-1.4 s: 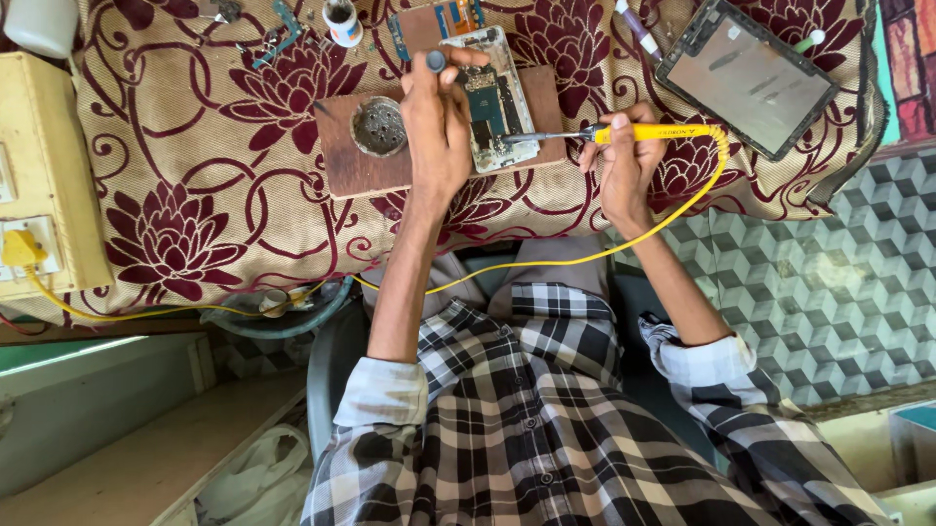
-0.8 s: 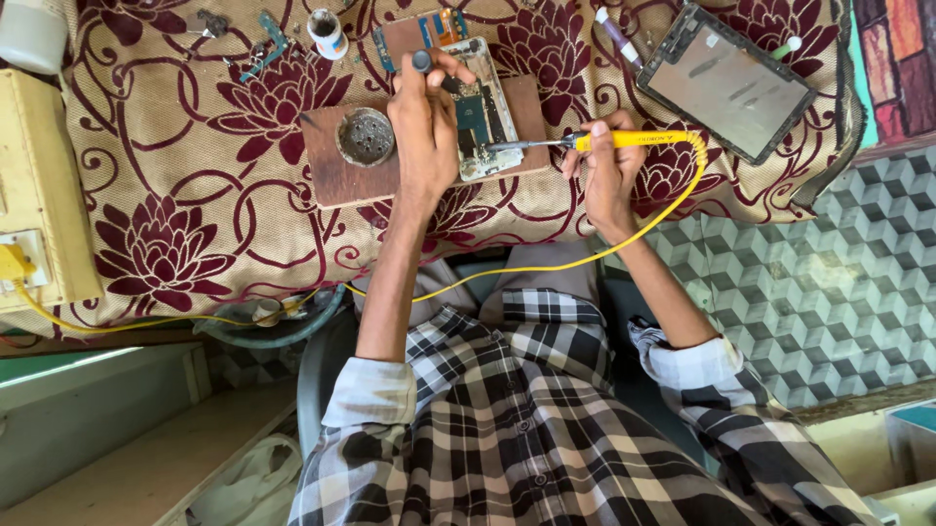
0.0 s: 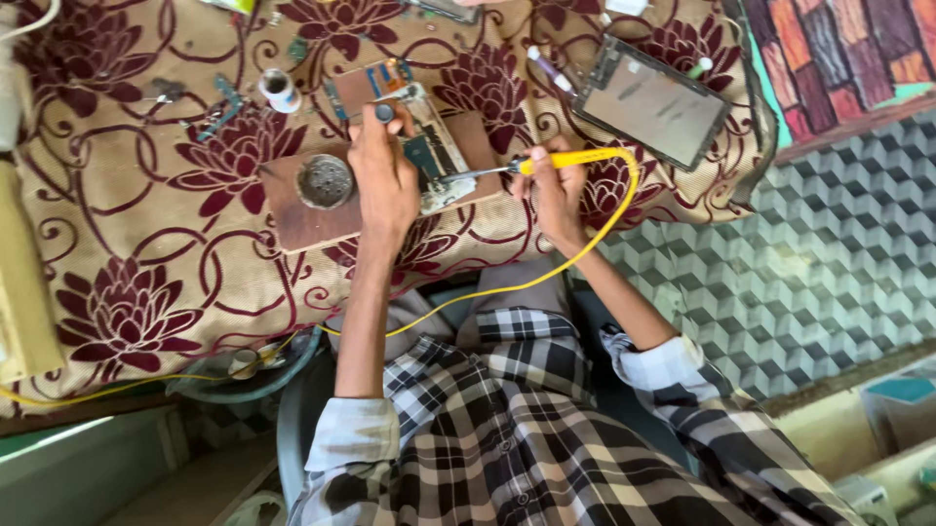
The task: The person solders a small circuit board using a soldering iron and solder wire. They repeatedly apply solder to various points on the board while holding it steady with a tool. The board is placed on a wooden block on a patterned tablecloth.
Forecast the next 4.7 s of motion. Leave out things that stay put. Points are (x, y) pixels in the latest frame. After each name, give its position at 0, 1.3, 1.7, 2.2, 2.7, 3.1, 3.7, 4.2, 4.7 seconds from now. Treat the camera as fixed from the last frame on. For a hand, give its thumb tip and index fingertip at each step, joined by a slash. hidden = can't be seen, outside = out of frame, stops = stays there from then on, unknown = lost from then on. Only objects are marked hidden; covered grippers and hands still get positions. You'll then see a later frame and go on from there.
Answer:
yellow soldering iron: (541, 162) (540, 170) (539, 174) (544, 171) (551, 169) (552, 174) stops
small screwdriver with gray cap: (385, 114) (421, 143) (405, 123) (397, 133) (421, 161) (417, 159) (410, 158) stops
left hand: (391, 145)/(403, 123) (411, 153)/(434, 134) (412, 128)/(425, 123) (398, 148)/(418, 132) (401, 181)/(435, 146) (399, 183)/(431, 144) (401, 168)/(424, 142) stops
right hand: (540, 150)/(532, 160) (545, 161)/(532, 165) (540, 158)/(534, 171) (545, 157)/(537, 168) (560, 151)/(550, 161) (557, 159)/(551, 167) (564, 165)/(555, 169) (565, 162)/(559, 162) (557, 164)/(548, 172)

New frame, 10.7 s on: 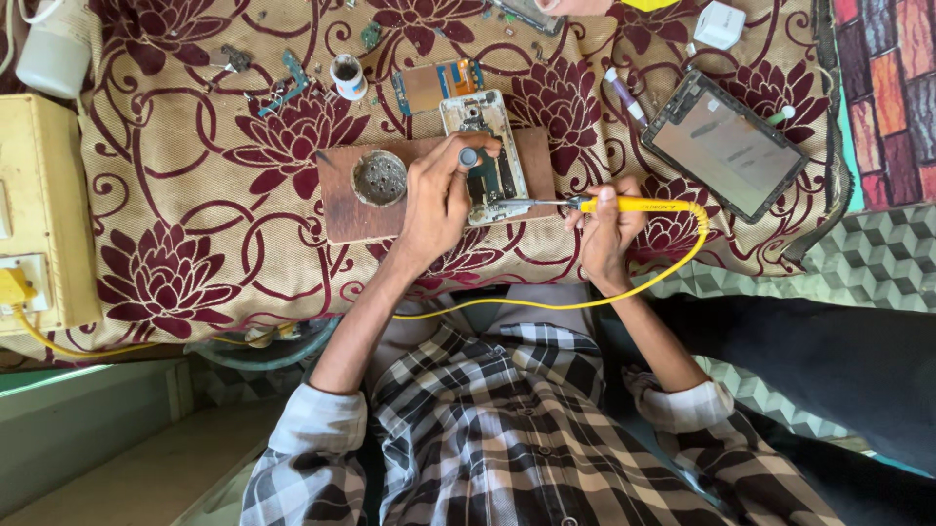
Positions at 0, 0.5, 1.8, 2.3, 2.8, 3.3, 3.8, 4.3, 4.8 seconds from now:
yellow soldering iron: (601, 205) (599, 202) (631, 221) (620, 192) (624, 203) (615, 188) (614, 194) (621, 189) (612, 195)
small screwdriver with gray cap: (468, 158) (466, 155) (473, 160) (471, 137) (480, 150) stops
left hand: (463, 162)/(487, 146) (461, 156)/(488, 143) (449, 169)/(487, 135) (450, 156)/(492, 128) (459, 156)/(486, 123) (455, 159)/(491, 127) stops
right hand: (608, 192)/(596, 195) (608, 192)/(595, 194) (636, 186)/(635, 175) (629, 179)/(613, 183) (626, 180)/(617, 185) (618, 177)/(606, 181) (623, 182)/(610, 185) (633, 176)/(617, 182) (618, 181)/(609, 185)

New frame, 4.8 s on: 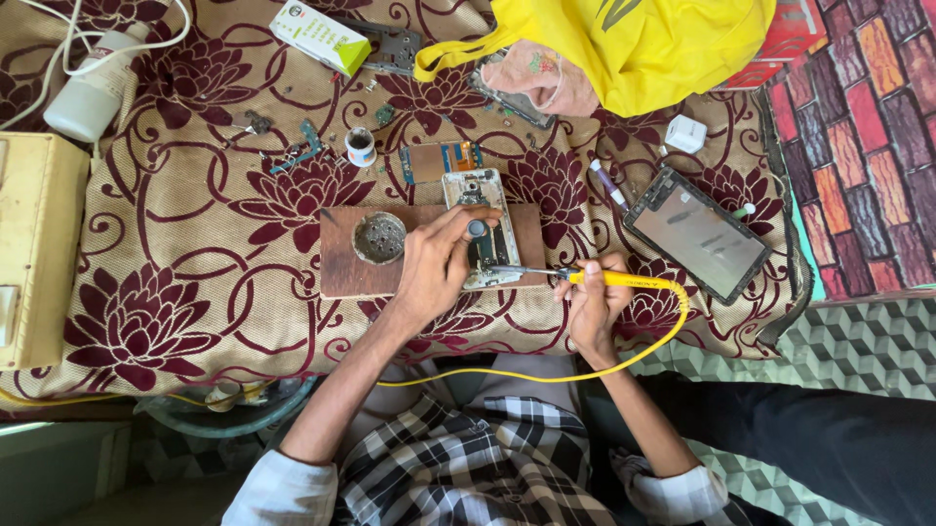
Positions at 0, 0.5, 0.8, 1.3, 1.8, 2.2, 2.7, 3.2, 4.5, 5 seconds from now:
yellow soldering iron: (588, 278) (589, 277) (591, 279) (587, 279) (589, 277) (600, 269) (607, 268) (501, 273) (446, 287) (453, 280)
small screwdriver with gray cap: (477, 229) (475, 228) (476, 230) (478, 229) (477, 228) (477, 225) (261, 228) (276, 222) (313, 240) (310, 241)
left hand: (458, 236)/(490, 213) (455, 234)/(492, 213) (458, 236)/(491, 213) (459, 236)/(492, 214) (460, 233)/(491, 212) (456, 237)/(488, 211) (275, 229)/(302, 203) (293, 226)/(317, 216) (322, 239)/(345, 233) (323, 243)/(349, 237)
right hand: (593, 265)/(585, 269) (593, 267)/(587, 271) (598, 269)/(587, 270) (592, 267)/(585, 271) (598, 267)/(588, 270) (613, 260)/(600, 260) (622, 251)/(606, 258) (491, 270)/(499, 256) (423, 272)/(422, 256) (440, 272)/(437, 256)

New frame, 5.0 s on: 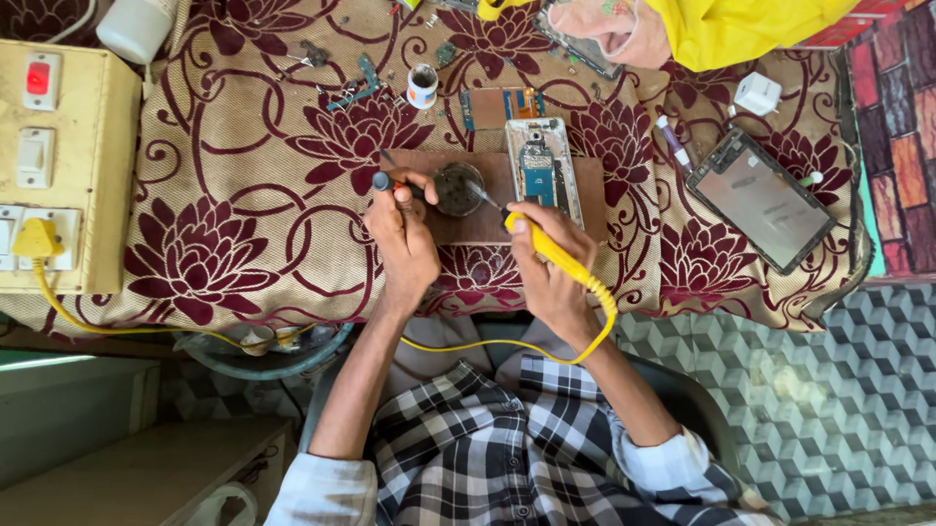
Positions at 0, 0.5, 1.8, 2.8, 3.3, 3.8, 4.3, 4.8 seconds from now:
yellow soldering iron: (532, 235) (523, 243) (517, 257) (538, 238) (556, 246) (696, 220) (672, 241) (662, 240)
small screwdriver with gray cap: (385, 183) (391, 180) (388, 179) (390, 187) (385, 185) (482, 188) (517, 191) (502, 204)
left hand: (401, 185)/(422, 182) (405, 181)/(425, 183) (403, 183)/(423, 182) (404, 188)/(424, 189) (400, 184)/(421, 184) (493, 193)/(510, 193) (523, 203)/(547, 191) (519, 194)/(531, 193)
right hand: (519, 226)/(517, 209) (513, 230)/(507, 214) (508, 243)/(503, 227) (528, 230)/(518, 215) (549, 238)/(538, 220) (692, 225)/(698, 205) (695, 226)/(669, 231) (683, 233)/(661, 231)

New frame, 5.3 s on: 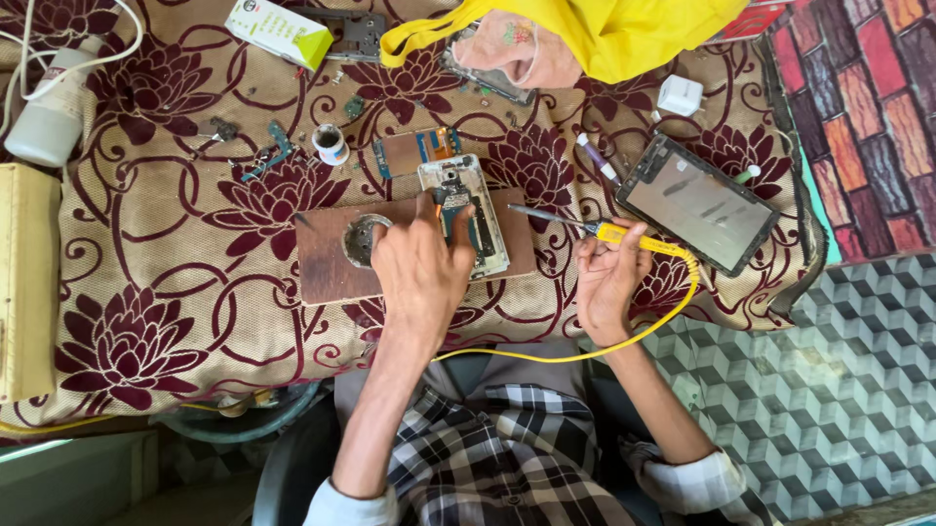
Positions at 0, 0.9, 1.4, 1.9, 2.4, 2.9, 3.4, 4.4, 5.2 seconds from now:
yellow soldering iron: (617, 234) (628, 229) (638, 223) (635, 224) (621, 229) (608, 229) (609, 231) (598, 244) (601, 241)
small screwdriver with gray cap: (439, 200) (442, 215) (449, 225) (455, 249) (413, 187) (366, 233) (378, 243) (382, 255) (422, 275)
opened white phone with circuit board: (465, 216) (468, 217) (468, 228) (455, 245) (462, 231) stops
left hand: (464, 209)/(430, 201) (497, 225)/(456, 234) (450, 261)/(446, 236) (433, 275)/(455, 245) (420, 200)/(431, 198) (384, 235)/(382, 224) (395, 244)/(389, 235) (397, 261)/(366, 238) (416, 287)/(431, 272)
right hand: (647, 233)/(616, 227) (660, 223)/(625, 223) (670, 214)/(636, 238) (666, 215)/(632, 236) (645, 221)/(614, 233) (625, 220)/(600, 222) (624, 223)/(595, 221) (611, 233)/(588, 233) (620, 227)/(596, 234)

